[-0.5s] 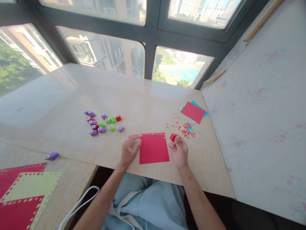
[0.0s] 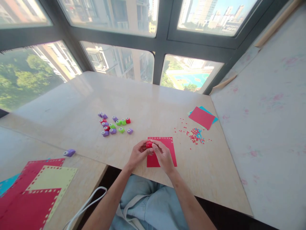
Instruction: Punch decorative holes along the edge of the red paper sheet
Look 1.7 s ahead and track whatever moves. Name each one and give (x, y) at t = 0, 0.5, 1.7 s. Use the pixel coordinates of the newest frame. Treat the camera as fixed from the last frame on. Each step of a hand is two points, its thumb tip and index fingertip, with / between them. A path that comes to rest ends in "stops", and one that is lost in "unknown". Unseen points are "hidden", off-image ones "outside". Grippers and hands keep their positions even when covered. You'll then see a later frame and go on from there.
red craft punch: (149, 145) (132, 141) (113, 137)
left hand: (153, 148)/(152, 142) (137, 141)/(134, 138) (115, 139)/(112, 136)
right hand: (154, 145)/(150, 141) (165, 155)/(163, 152) (164, 155)/(161, 153)

